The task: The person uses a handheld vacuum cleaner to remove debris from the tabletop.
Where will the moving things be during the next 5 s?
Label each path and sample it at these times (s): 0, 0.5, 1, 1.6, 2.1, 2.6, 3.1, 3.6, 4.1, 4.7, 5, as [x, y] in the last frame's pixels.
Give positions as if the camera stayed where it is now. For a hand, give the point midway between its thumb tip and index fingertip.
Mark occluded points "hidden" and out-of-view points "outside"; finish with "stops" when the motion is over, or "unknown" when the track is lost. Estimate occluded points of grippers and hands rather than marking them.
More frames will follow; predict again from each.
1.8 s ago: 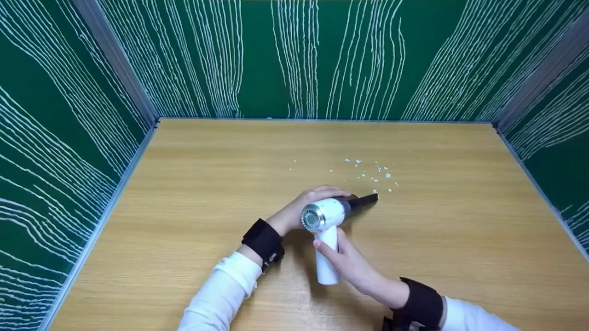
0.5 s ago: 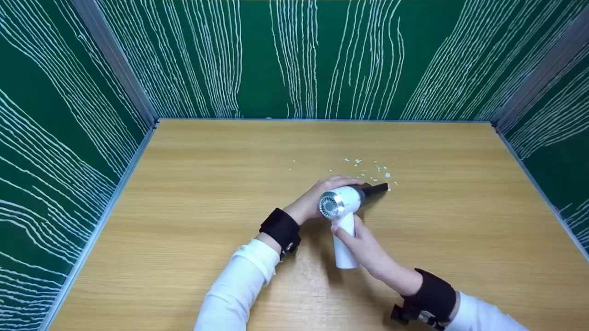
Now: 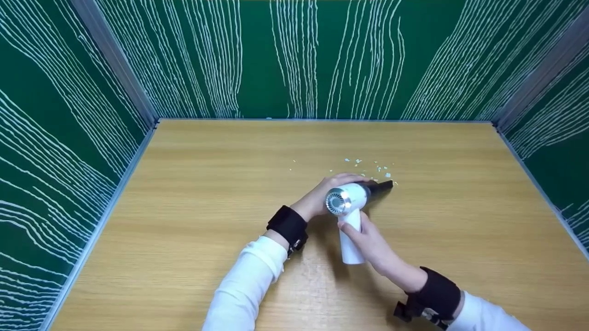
white handheld vacuum cleaner: [353, 196] [359, 193] [360, 190] [358, 188] [361, 187] [362, 185] [369, 182] [372, 176] stops
left hand: [374, 188] [379, 185] [380, 183] [377, 182] [379, 180] [382, 178] [387, 175] [390, 169] [388, 167] [381, 167] [377, 170]
right hand: [354, 217] [359, 213] [362, 210] [358, 211] [362, 210] [362, 207] [368, 204] [371, 199] [372, 194] stops

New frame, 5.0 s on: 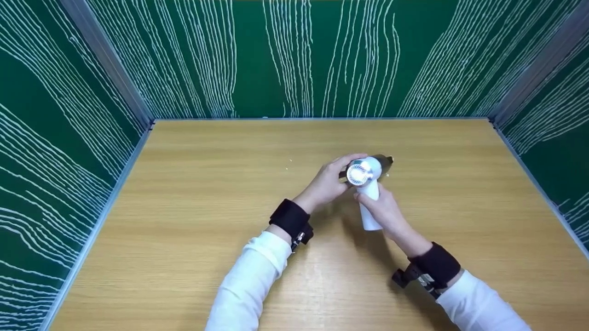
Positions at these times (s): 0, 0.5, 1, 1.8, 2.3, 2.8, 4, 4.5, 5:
white handheld vacuum cleaner: [369, 169] [360, 172] [354, 177] [351, 173] [351, 178] [351, 183] [329, 195] [331, 198] [333, 202]
left hand: [373, 168] [364, 173] [358, 177] [353, 173] [354, 176] [353, 182] [334, 195] [336, 200] [338, 201]
right hand: [369, 190] [361, 195] [355, 200] [353, 196] [352, 200] [349, 206] [329, 219] [331, 222] [333, 224]

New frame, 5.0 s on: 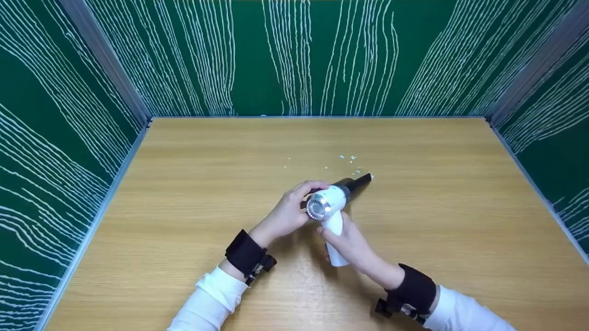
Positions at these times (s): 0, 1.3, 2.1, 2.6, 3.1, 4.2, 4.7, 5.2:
white handheld vacuum cleaner: [332, 200] [332, 204] [329, 201] [333, 197] [335, 194] [365, 176] [384, 163] [390, 156]
left hand: [337, 199] [332, 204] [329, 203] [332, 198] [334, 195] [366, 168] [376, 155] [378, 153]
right hand: [332, 222] [335, 228] [334, 227] [337, 222] [338, 220] [367, 194] [389, 183] [397, 176]

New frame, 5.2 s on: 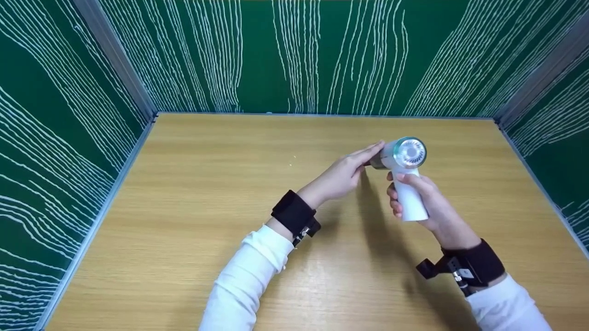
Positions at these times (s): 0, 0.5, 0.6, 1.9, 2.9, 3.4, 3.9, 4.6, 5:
white handheld vacuum cleaner: [399, 157] [402, 155] [403, 155] [408, 142] [403, 141] [404, 143] [407, 147] [400, 152] [398, 157]
right hand: [405, 178] [410, 175] [410, 174] [417, 157] [414, 155] [418, 157] [425, 157] [419, 163] [413, 170]

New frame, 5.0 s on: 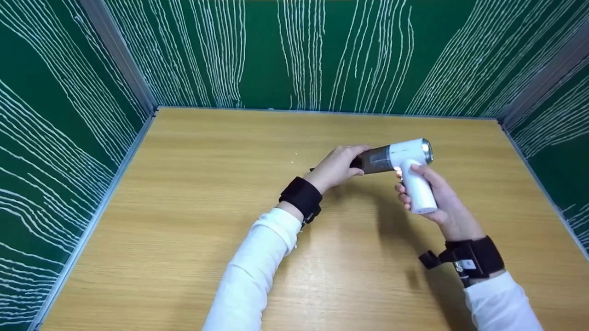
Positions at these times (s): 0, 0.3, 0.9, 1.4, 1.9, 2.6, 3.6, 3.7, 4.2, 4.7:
white handheld vacuum cleaner: [402, 156] [404, 160] [399, 169] [396, 174] [395, 177] [395, 179] [384, 176] stops
left hand: [382, 159] [382, 161] [377, 162] [375, 162] [375, 164] [375, 166] [365, 167] stops
right hand: [417, 170] [414, 176] [407, 184] [404, 189] [405, 194] [404, 196] [395, 193] stops

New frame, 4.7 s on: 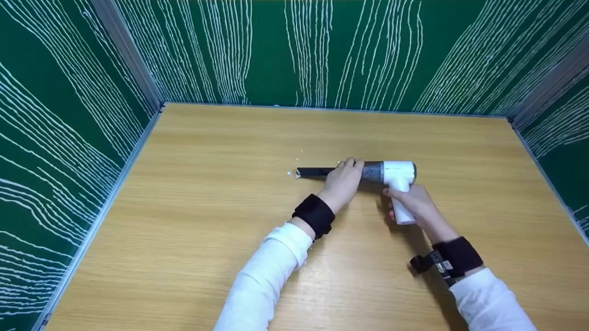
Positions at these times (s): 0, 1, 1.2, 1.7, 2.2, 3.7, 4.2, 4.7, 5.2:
left hand: [370, 164] [372, 167] [372, 166] [370, 166] [373, 168] [344, 166] [308, 168] [310, 165] [354, 167]

